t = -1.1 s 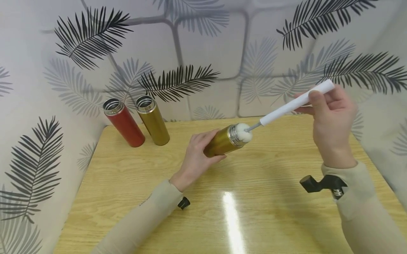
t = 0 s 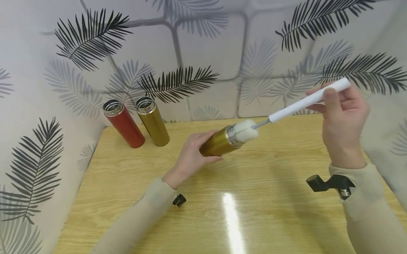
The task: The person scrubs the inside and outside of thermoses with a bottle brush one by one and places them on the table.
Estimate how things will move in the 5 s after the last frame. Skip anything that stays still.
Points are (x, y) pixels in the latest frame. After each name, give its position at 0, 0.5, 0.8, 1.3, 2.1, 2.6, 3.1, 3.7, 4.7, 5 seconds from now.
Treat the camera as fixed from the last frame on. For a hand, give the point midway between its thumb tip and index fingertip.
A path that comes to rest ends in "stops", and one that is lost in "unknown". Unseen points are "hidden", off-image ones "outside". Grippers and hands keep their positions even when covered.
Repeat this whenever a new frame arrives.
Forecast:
gold thermos: (220, 142) (208, 138) (206, 143) (206, 142) (220, 142) (208, 139) (209, 141) (207, 140) (212, 140) (208, 138)
white sponge bottle brush: (287, 112) (306, 107) (299, 99) (284, 112) (280, 105) (287, 107) (278, 106) (256, 121) (253, 126) (249, 137)
left hand: (220, 144) (209, 139) (209, 138) (212, 138) (218, 144) (211, 134) (211, 131) (206, 128) (208, 128) (204, 126)
right hand: (315, 90) (339, 88) (334, 90) (319, 98) (310, 93) (317, 95) (314, 99) (281, 127) (267, 132) (263, 140)

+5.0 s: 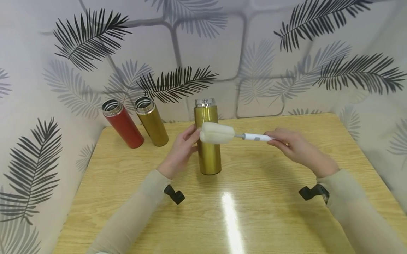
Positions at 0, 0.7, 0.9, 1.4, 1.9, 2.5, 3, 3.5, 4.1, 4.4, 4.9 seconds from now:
gold thermos: (207, 138) (200, 128) (202, 129) (207, 137) (208, 138) (203, 132) (202, 128) (208, 136) (208, 139) (206, 138) (201, 128)
white sponge bottle brush: (248, 137) (247, 154) (246, 149) (249, 127) (249, 121) (245, 144) (248, 153) (252, 131) (253, 121) (248, 131) (246, 151)
left hand: (203, 126) (196, 120) (197, 119) (203, 124) (208, 127) (199, 124) (198, 121) (202, 127) (207, 128) (204, 127) (199, 121)
right hand: (261, 140) (260, 150) (260, 145) (263, 130) (263, 126) (258, 145) (261, 149) (265, 134) (267, 126) (262, 134) (260, 149)

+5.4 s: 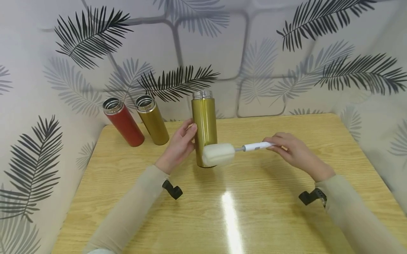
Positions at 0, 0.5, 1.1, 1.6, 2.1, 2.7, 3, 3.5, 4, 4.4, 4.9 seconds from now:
gold thermos: (205, 129) (209, 134) (209, 137) (204, 127) (203, 125) (209, 137) (209, 139) (204, 130) (204, 128) (206, 130) (210, 138)
white sponge bottle brush: (249, 147) (253, 126) (256, 120) (249, 146) (251, 146) (255, 123) (255, 121) (249, 147) (251, 152) (251, 141) (255, 121)
left hand: (200, 122) (204, 125) (208, 130) (201, 123) (200, 121) (207, 130) (207, 131) (202, 125) (202, 123) (201, 126) (208, 130)
right hand: (261, 144) (267, 129) (269, 125) (263, 145) (265, 144) (269, 126) (268, 127) (262, 147) (262, 148) (264, 140) (268, 126)

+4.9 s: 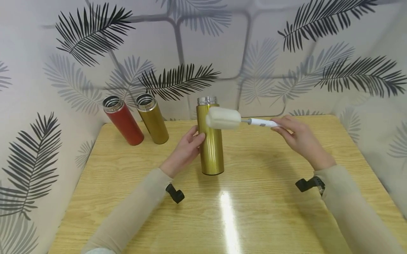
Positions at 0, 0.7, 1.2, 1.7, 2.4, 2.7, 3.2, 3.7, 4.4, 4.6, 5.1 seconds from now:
gold thermos: (210, 137) (207, 132) (204, 127) (210, 135) (212, 137) (208, 134) (206, 128) (209, 131) (212, 138) (212, 138) (205, 127)
white sponge bottle brush: (254, 121) (249, 137) (251, 151) (254, 138) (259, 120) (252, 136) (252, 155) (254, 137) (259, 119) (257, 123) (251, 149)
left hand: (208, 129) (203, 125) (201, 123) (206, 128) (210, 131) (206, 128) (202, 123) (204, 127) (209, 133) (208, 131) (203, 122)
right hand: (268, 126) (261, 139) (262, 149) (266, 139) (270, 127) (265, 139) (263, 152) (266, 139) (272, 125) (269, 130) (262, 147)

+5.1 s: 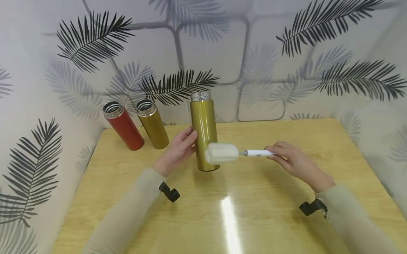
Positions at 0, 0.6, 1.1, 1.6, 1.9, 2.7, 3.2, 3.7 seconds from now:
gold thermos: (205, 132) (197, 121) (207, 126) (203, 122) (209, 124) (188, 122) stops
white sponge bottle brush: (251, 153) (255, 156) (246, 145) (247, 149) (241, 150) (264, 159) (270, 159) (301, 153)
left hand: (203, 126) (195, 122) (206, 127) (205, 125) (210, 126) (191, 122) (188, 123) (191, 147)
right hand: (262, 151) (271, 155) (260, 146) (261, 149) (256, 150) (275, 161) (283, 163) (310, 163)

